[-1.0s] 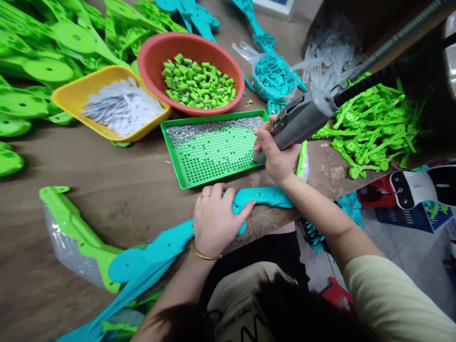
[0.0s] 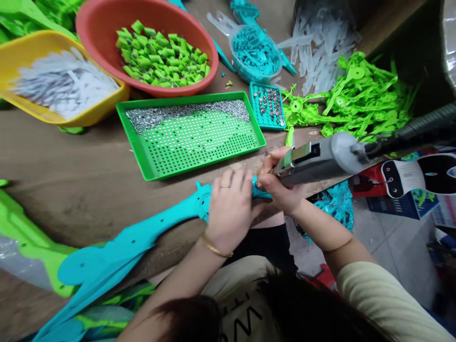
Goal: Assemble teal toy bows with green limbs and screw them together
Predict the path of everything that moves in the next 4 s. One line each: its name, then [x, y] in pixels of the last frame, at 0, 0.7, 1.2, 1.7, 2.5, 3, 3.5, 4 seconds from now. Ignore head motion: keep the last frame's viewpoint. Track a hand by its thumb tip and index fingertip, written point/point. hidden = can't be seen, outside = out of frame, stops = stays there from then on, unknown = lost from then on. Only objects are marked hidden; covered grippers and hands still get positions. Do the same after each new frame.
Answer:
grey electric screwdriver: [312, 111] [284, 94] [356, 140] [326, 123] [292, 103] [380, 132] [347, 168] [300, 97]
teal toy bow with green limbs: [205, 201] [191, 197] stops
left hand: [259, 197]/[247, 174] [254, 197]/[245, 174] [269, 199]/[259, 174] [267, 196]/[260, 172] [272, 201]/[258, 172] [266, 194]/[259, 171] [265, 192]/[260, 172] [262, 193]/[258, 172]

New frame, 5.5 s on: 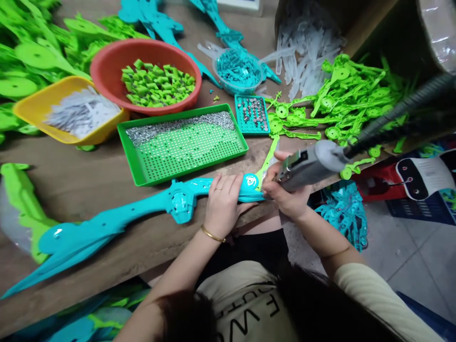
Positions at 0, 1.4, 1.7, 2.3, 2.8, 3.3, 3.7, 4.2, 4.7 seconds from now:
grey electric screwdriver: [310, 165] [268, 94] [325, 118] [306, 132] [284, 80] [256, 101] [252, 100] [339, 89] [319, 101]
teal toy bow with green limbs: [180, 201] [162, 213] [164, 211] [162, 211] [162, 210] [161, 212] [160, 213] [158, 212] [163, 208]
left hand: [253, 200]/[245, 176] [270, 205]/[272, 216] [271, 219]/[270, 227] [264, 210]/[257, 188] [264, 212]/[258, 189] [264, 212]/[259, 189] [264, 214]/[257, 190] [261, 215]/[255, 191] [260, 213]/[257, 188]
right hand: [263, 187]/[265, 173] [238, 104]/[239, 106] [283, 139]/[291, 119] [269, 154]/[273, 143] [239, 101]/[239, 103] [226, 111]/[228, 113] [224, 116]/[231, 118] [287, 101]/[288, 104] [280, 111]/[284, 117]

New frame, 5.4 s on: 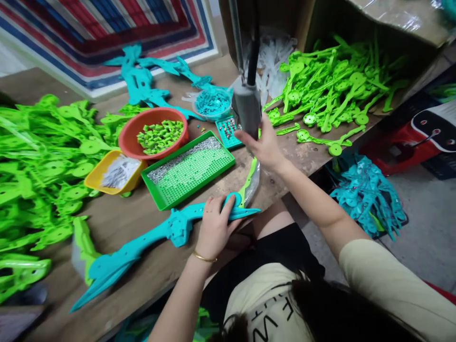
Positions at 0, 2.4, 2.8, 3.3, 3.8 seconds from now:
grey electric screwdriver: [247, 109] [244, 97] stops
teal toy bow with green limbs: [178, 226] [206, 217] [227, 207] [241, 201] [210, 210]
right hand: [237, 133]/[246, 117] [200, 210]/[200, 207] [145, 276]/[148, 253] [138, 315]/[131, 273] [194, 251]/[181, 224]

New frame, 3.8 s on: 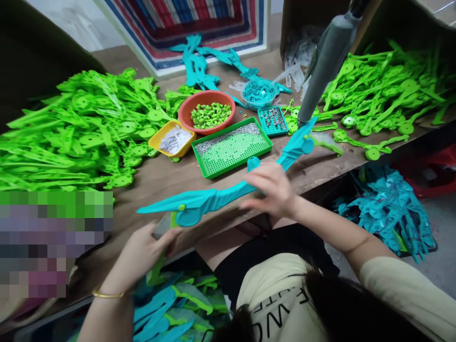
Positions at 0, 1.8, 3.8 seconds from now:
teal toy bow with green limbs: [251, 179] [245, 195] outside
right hand: [242, 204]/[236, 178] [245, 203]/[239, 188] [178, 144]/[181, 137]

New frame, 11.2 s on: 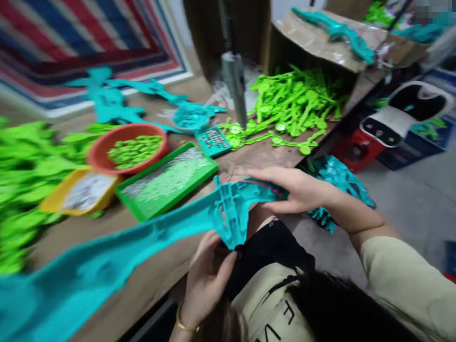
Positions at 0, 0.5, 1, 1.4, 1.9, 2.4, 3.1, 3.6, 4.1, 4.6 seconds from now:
teal bow half shell: [229, 209] outside [187, 218] [188, 228] stops
thin wire harness with blue LEDs: [239, 182] outside [128, 242] [147, 238] [152, 241] [151, 248] [165, 250] [163, 248] [175, 258] [181, 236]
right hand: [268, 207]/[246, 174] [194, 296]/[118, 285] [209, 208]/[192, 198] [237, 214]/[235, 211] [229, 230]/[229, 225] [231, 234]/[233, 224] [233, 225]/[240, 213] [231, 208]/[236, 202] [178, 203]/[180, 206] [168, 249]/[165, 249]

